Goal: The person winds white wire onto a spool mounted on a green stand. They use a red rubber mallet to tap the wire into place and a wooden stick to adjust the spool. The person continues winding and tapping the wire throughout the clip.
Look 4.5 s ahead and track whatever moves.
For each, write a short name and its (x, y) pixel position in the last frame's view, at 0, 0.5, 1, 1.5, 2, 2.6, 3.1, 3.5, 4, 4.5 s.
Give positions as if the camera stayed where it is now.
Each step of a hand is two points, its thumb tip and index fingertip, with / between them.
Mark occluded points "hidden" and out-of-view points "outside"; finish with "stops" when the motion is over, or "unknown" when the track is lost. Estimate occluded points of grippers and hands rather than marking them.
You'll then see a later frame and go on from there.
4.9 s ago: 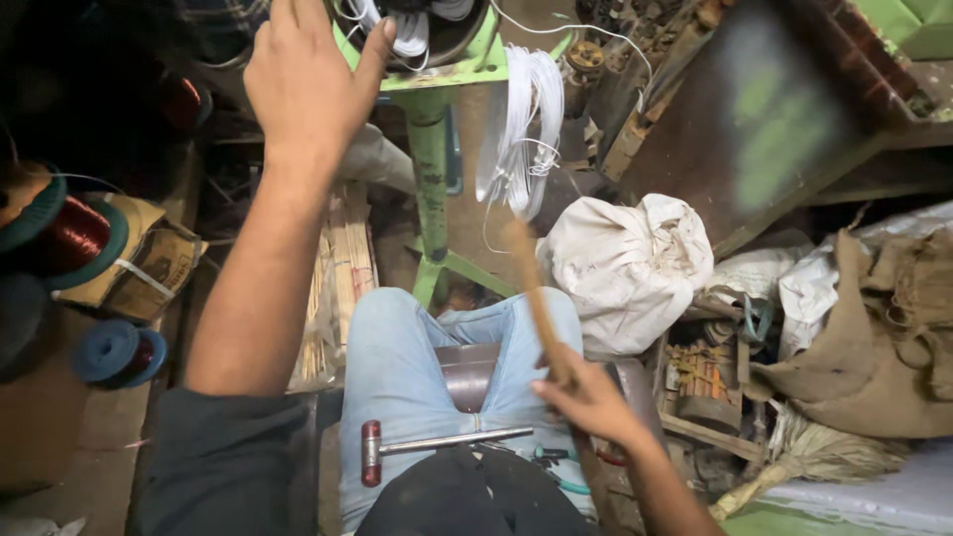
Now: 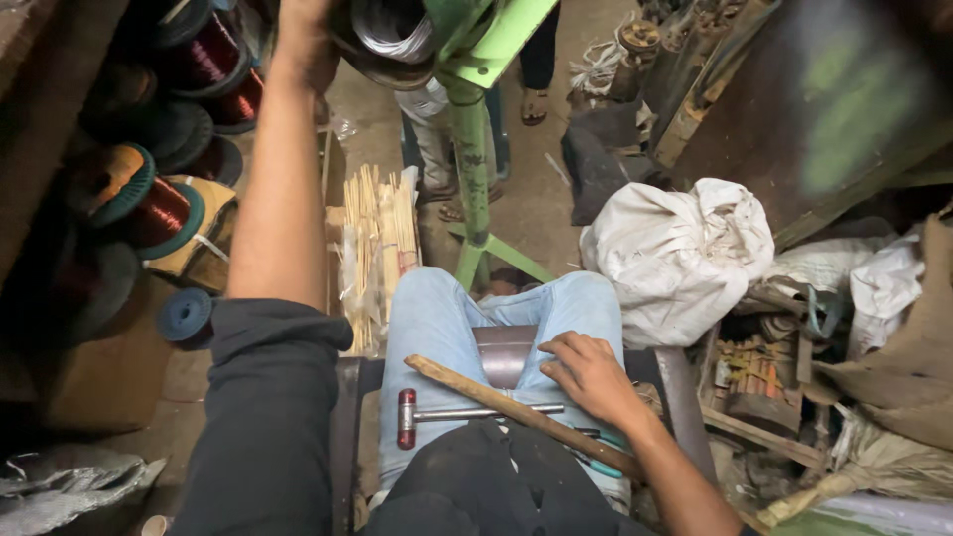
green cylindrical motor housing (spool) wound with white wire: (410, 27) (449, 30) (492, 34) (493, 2) (482, 14) (488, 32) (495, 47) (493, 59) hidden hidden
right hand: (545, 370)/(542, 349) (544, 372)/(542, 355) (530, 375)/(530, 355) (506, 130)/(516, 61) (514, 80)/(499, 27) (524, 75)/(504, 38) (519, 57)/(491, 32) (499, 94)/(488, 34) (573, 370)/(577, 355) (505, 408)/(506, 392)

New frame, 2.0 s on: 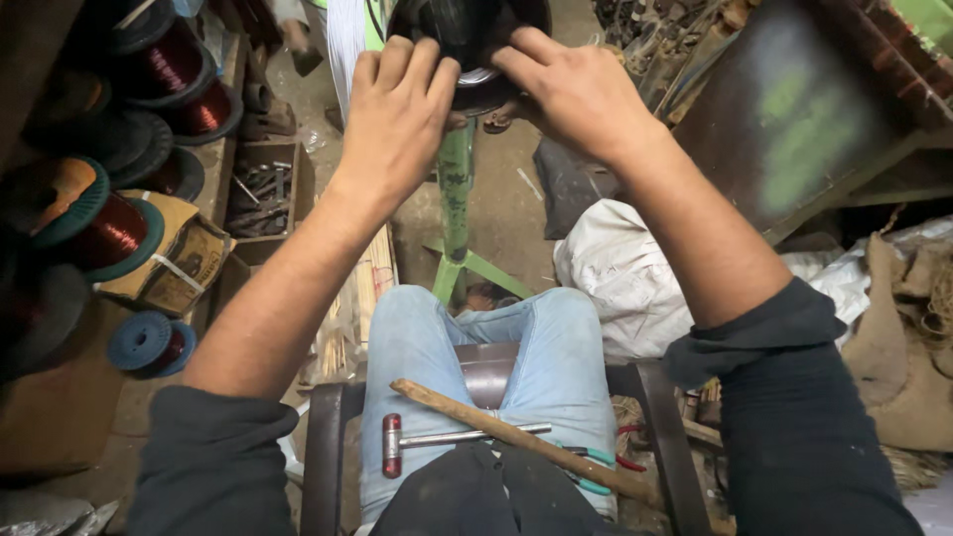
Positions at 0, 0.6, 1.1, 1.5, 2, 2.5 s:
wooden stick: (518, 438) (518, 438) (518, 438) (518, 438) (518, 438) (495, 444)
green cylindrical motor housing (spool) wound with white wire: (469, 37) (474, 54) (480, 69) (478, 81) hidden hidden
left hand: (457, 120)/(447, 65) (435, 111)/(452, 72) (451, 105)/(449, 76) (453, 109)/(449, 61) (428, 338)/(430, 315) (429, 452)/(420, 426)
right hand: (511, 107)/(498, 56) (519, 102)/(501, 66) (514, 84)/(488, 60) (494, 119)/(488, 62) (565, 390)/(568, 375) (497, 431)/(497, 414)

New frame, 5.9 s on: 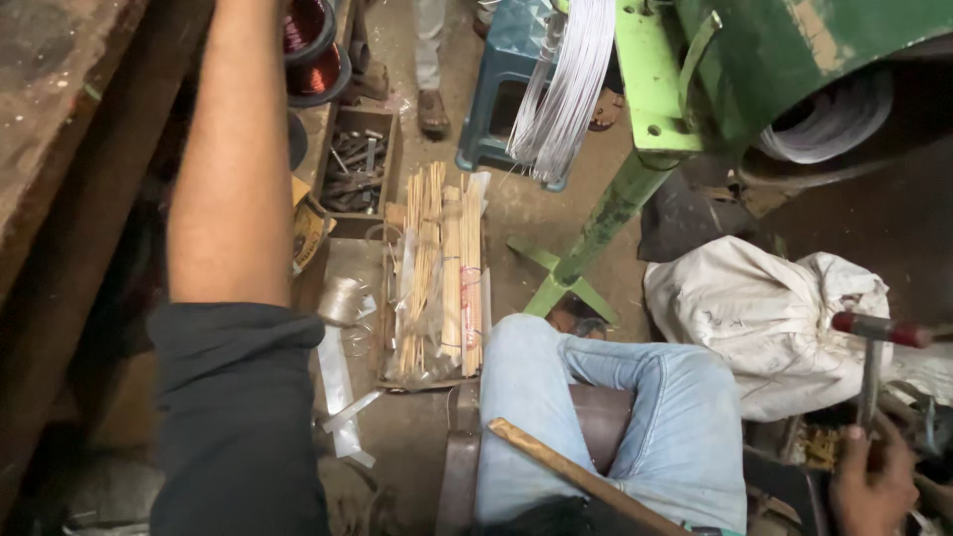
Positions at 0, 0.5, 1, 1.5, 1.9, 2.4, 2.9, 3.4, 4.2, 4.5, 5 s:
red-headed mallet with metal handle: (870, 384) (856, 381) (837, 383) outside outside outside outside outside outside outside outside
green cylindrical motor housing (spool) wound with white wire: (826, 67) (826, 67) (826, 67) (826, 67) (826, 67) (826, 67) (826, 67) (805, 129) (818, 140) (838, 142) (850, 151)
right hand: (854, 434)/(875, 427) (842, 435)/(861, 427) (821, 434)/(839, 404) (914, 387)/outside (881, 328)/(951, 262) (858, 322)/(920, 268) outside outside outside outside outside

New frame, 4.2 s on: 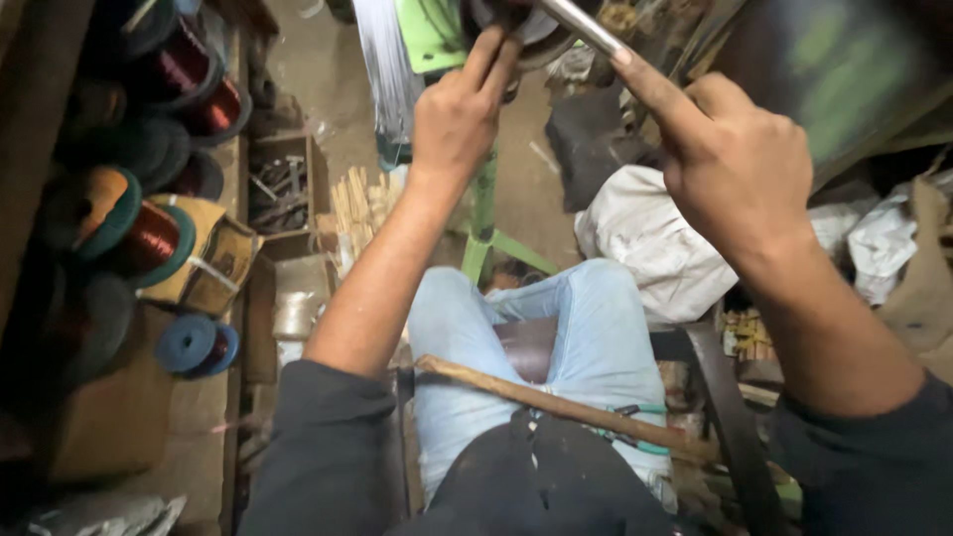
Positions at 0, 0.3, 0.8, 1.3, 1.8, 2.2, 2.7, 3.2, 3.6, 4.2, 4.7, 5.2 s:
red-headed mallet with metal handle: (593, 33) (587, 33) (591, 37) (629, 34) (566, 59) (617, 36) (608, 36) (640, 265) (628, 266) (650, 253) (639, 262) (628, 264)
green cylindrical motor housing (spool) wound with white wire: (509, 21) (516, 17) (519, 20) (543, 13) (543, 13) (543, 13) (525, 27) (529, 27) outside outside outside (513, 10)
left hand: (484, 86)/(507, 36) (489, 83)/(516, 35) (489, 90)/(518, 41) (483, 143)/(510, 96) (484, 129)/(505, 81) (491, 95)/(504, 39) (475, 91)/(502, 27) (585, 53)/(544, 20) (590, 33)/(538, 18) (423, 20)/outside (605, 62)/(588, 30) (530, 90)/(552, 59)
right hand: (670, 118)/(623, 65) (666, 111)/(606, 64) (661, 110)/(613, 59) (660, 126)/(668, 67) (619, 125)/(627, 76) (636, 122)/(643, 69) (664, 105)/(634, 46) (657, 291)/(640, 273) (647, 300)/(640, 275) (659, 297)/(662, 268) (650, 301)/(650, 271) (647, 304)/(649, 273)

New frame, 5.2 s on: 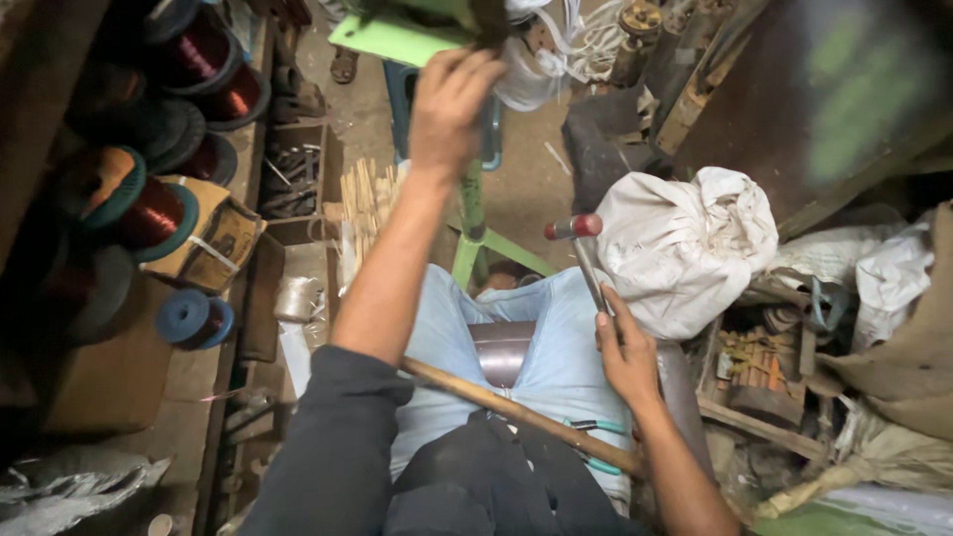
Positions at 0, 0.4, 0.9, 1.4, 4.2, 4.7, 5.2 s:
red-headed mallet with metal handle: (588, 275) (601, 243) (641, 46) (533, 59) (499, 415) stops
green cylindrical motor housing (spool) wound with white wire: (439, 12) (460, 30) (462, 38) (461, 20) hidden outside (384, 10)
left hand: (476, 92)/(494, 62) (402, 106)/(420, 68) (461, 74)/(450, 22) (479, 75)/(438, 33) unknown
right hand: (603, 318)/(609, 286) (622, 294)/(631, 256) (626, 128)/(650, 62) (556, 147)/(562, 95) (550, 356)/(546, 344) (545, 368)/(542, 357) (538, 370)/(532, 359)

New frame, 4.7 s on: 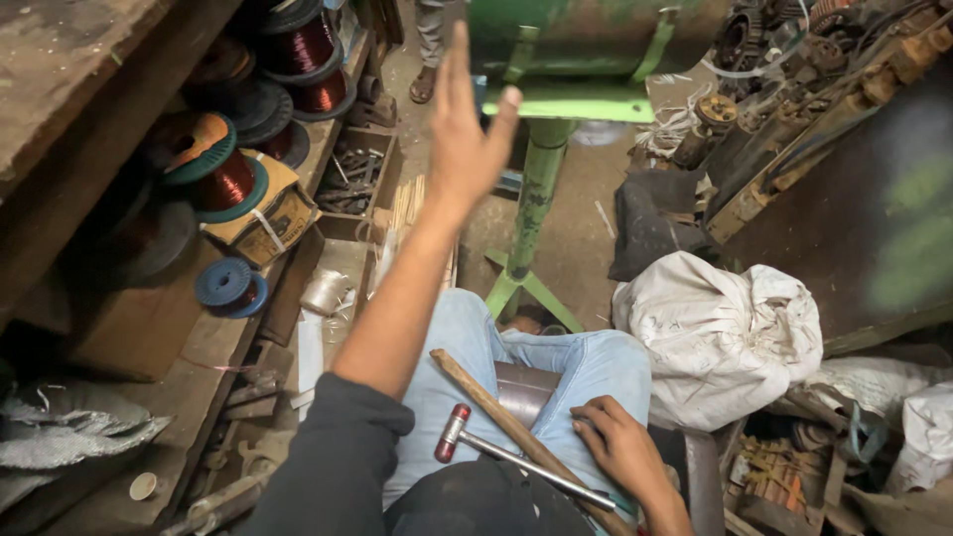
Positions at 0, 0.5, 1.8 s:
green cylindrical motor housing (spool) wound with white wire: (593, 33) (547, 63) (568, 38)
left hand: (515, 90)/(453, 26) (661, 187)/(636, 93) (597, 119)/(585, 88)
right hand: (576, 427)/(574, 414) (569, 427)/(565, 414) (568, 454)/(562, 440)

